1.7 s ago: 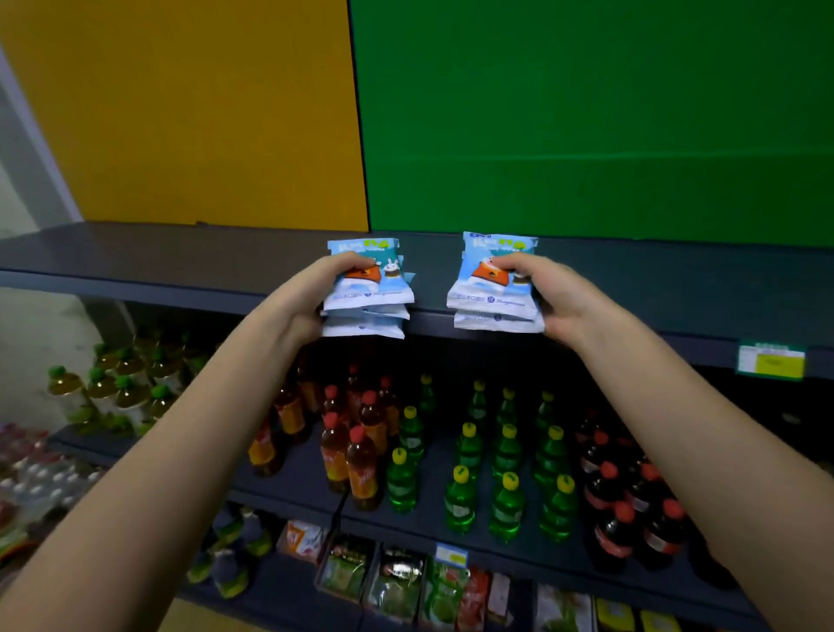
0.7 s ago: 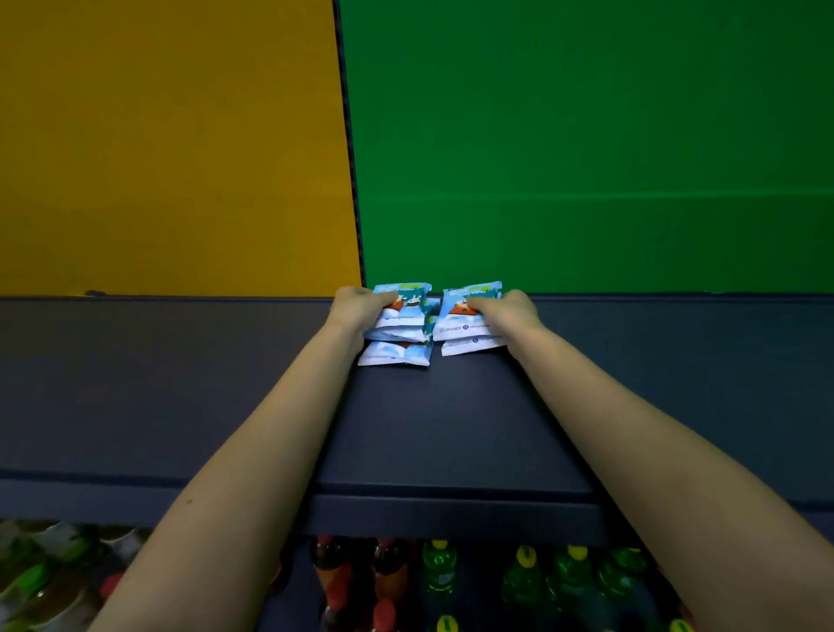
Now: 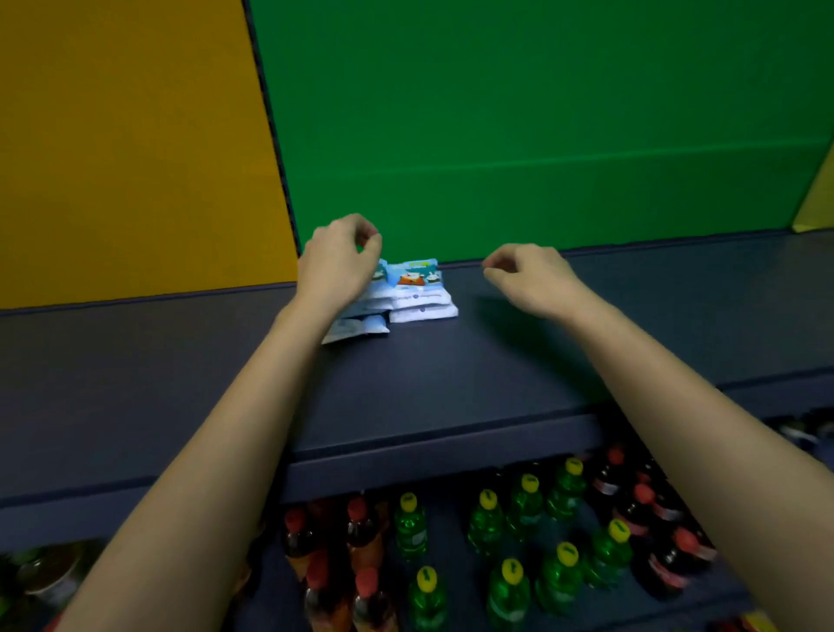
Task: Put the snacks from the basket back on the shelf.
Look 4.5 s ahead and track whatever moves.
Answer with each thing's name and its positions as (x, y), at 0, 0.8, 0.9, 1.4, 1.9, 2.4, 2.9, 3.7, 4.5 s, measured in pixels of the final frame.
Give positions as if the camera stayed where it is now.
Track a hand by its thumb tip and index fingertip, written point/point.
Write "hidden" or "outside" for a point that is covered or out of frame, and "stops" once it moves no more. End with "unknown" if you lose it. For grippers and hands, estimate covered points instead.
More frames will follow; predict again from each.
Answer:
left hand: (373, 235)/(372, 236) outside outside outside outside outside outside outside outside
right hand: (484, 265)/(480, 265) outside outside outside outside outside outside outside outside

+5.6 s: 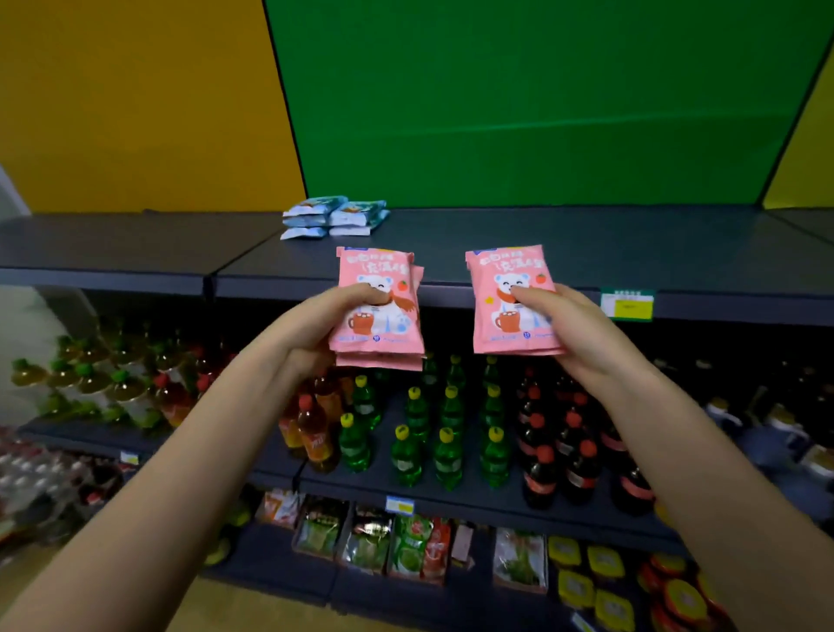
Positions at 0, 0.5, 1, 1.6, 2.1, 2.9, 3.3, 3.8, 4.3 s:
stack of pink snack packets: (378, 306) (396, 209) (406, 209) stops
stack of pink snack packets: (513, 300) (463, 209) (457, 214) stops
left hand: (389, 303)/(397, 309) (406, 207)/(406, 209) (410, 198)/(402, 208) (367, 214)/(366, 219) (348, 401)/(344, 398) outside outside outside outside
right hand: (506, 290)/(500, 287) (457, 203)/(455, 207) (454, 204)/(460, 209) (471, 223)/(473, 216) (521, 476)/(522, 462) outside outside outside outside

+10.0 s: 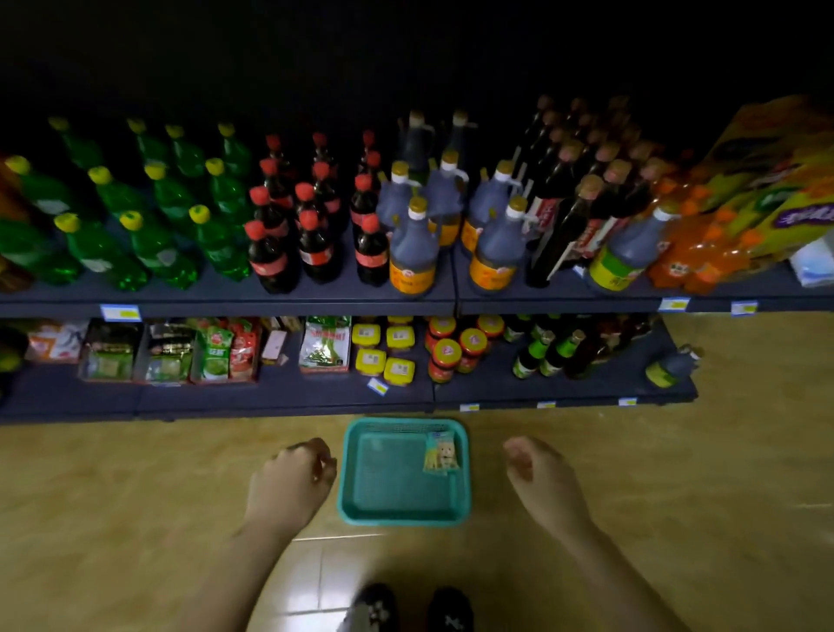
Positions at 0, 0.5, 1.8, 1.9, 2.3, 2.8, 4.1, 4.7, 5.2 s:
stack of teal and yellow snack packets: (440, 452) (440, 452) (440, 453) (442, 453) (426, 444) (330, 347) outside outside outside
stack of teal and yellow snack packets: hidden hidden (473, 457) (474, 458) (469, 447) (474, 339) outside outside outside
left hand: (332, 453)/(333, 452) (390, 453)/(389, 453) (449, 462)/(429, 451) (450, 462)/(431, 451) (429, 451)/(417, 438) (344, 364)/(317, 327) outside outside outside
right hand: (506, 463)/(500, 445) (457, 455)/(459, 451) (464, 456)/(469, 449) (466, 458)/(470, 450) (461, 447)/(463, 441) (463, 340)/(465, 320) outside outside outside

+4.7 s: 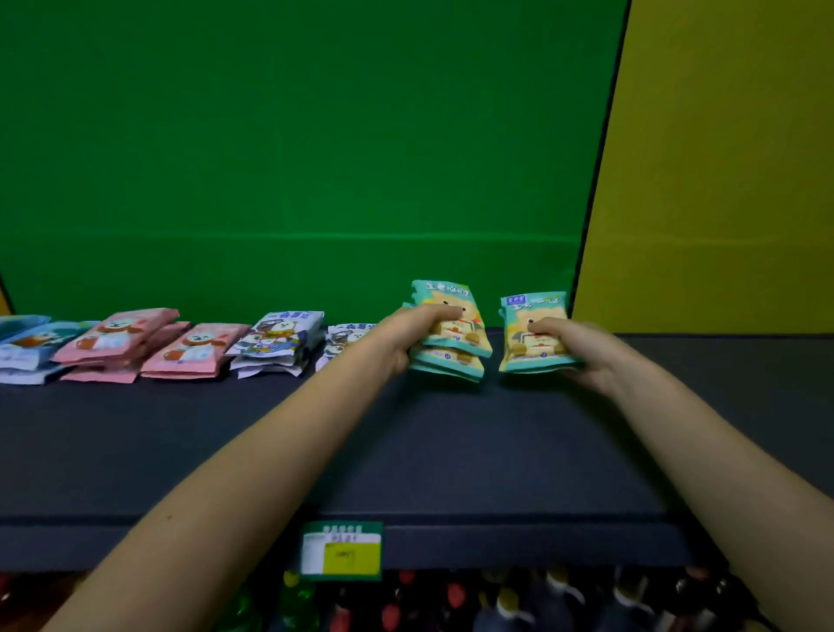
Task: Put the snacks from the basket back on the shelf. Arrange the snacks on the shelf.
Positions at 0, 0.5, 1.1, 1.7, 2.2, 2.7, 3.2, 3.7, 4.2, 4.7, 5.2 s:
stack of blue snack packets: (13, 327) (13, 327) (13, 327) (13, 327) (13, 327) (13, 327) (13, 327) (13, 327) (13, 327) outside outside
stack of teal and yellow snack packets: (448, 328) (445, 347) (460, 343) (475, 338) stops
stack of teal and yellow snack packets: (536, 332) (518, 348) (529, 348) stops
blue snack packet: hidden hidden hidden hidden hidden (4, 336) outside outside outside stops
blue snack packet: hidden hidden hidden hidden hidden (67, 343) (32, 344) outside outside stops
left hand: (464, 318)/(463, 327) (450, 325)/(425, 326) (195, 329)/(188, 336) outside outside (1, 331)/outside outside outside outside outside outside
right hand: (525, 330)/(528, 333) (513, 337)/(519, 347) (355, 333)/(354, 327) (35, 375)/(44, 370) (44, 316)/(60, 307) outside/(73, 320) outside/(9, 290) outside outside outside/(25, 321) (0, 358)/(25, 341)

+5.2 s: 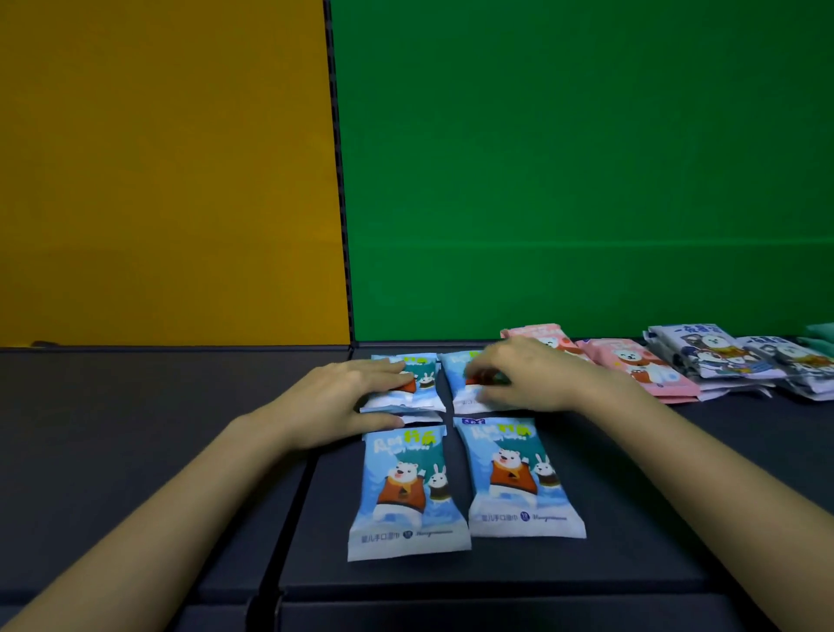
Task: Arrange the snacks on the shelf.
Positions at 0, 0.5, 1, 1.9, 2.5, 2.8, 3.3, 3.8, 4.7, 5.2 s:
stack of blue snack packets: (407, 384) (409, 364) stops
pink snack packet: hidden hidden hidden hidden (542, 354) (537, 353) (589, 417) (626, 467) (618, 453) (618, 453)
pink snack packet: hidden hidden hidden hidden (618, 365) (613, 365) (705, 421) (736, 471) (700, 460) (700, 460)
left hand: (407, 418)/(421, 366) (410, 391)/(421, 348) (416, 387)/(421, 358) (469, 420)/(451, 400) (595, 343)/(516, 339) (586, 340)/(523, 339) (641, 392)/(568, 360) (708, 481)/(631, 405) (730, 407)/(657, 396) (757, 343)/(687, 343)
right hand: (472, 384)/(460, 364) (475, 386)/(468, 370) (519, 484)/(488, 424) (599, 430)/(571, 395) (609, 357)/(624, 344) (605, 359)/(630, 331) (721, 394)/(684, 355) (806, 485)/(712, 417) (813, 423)/(768, 400) (787, 350)/(831, 358)

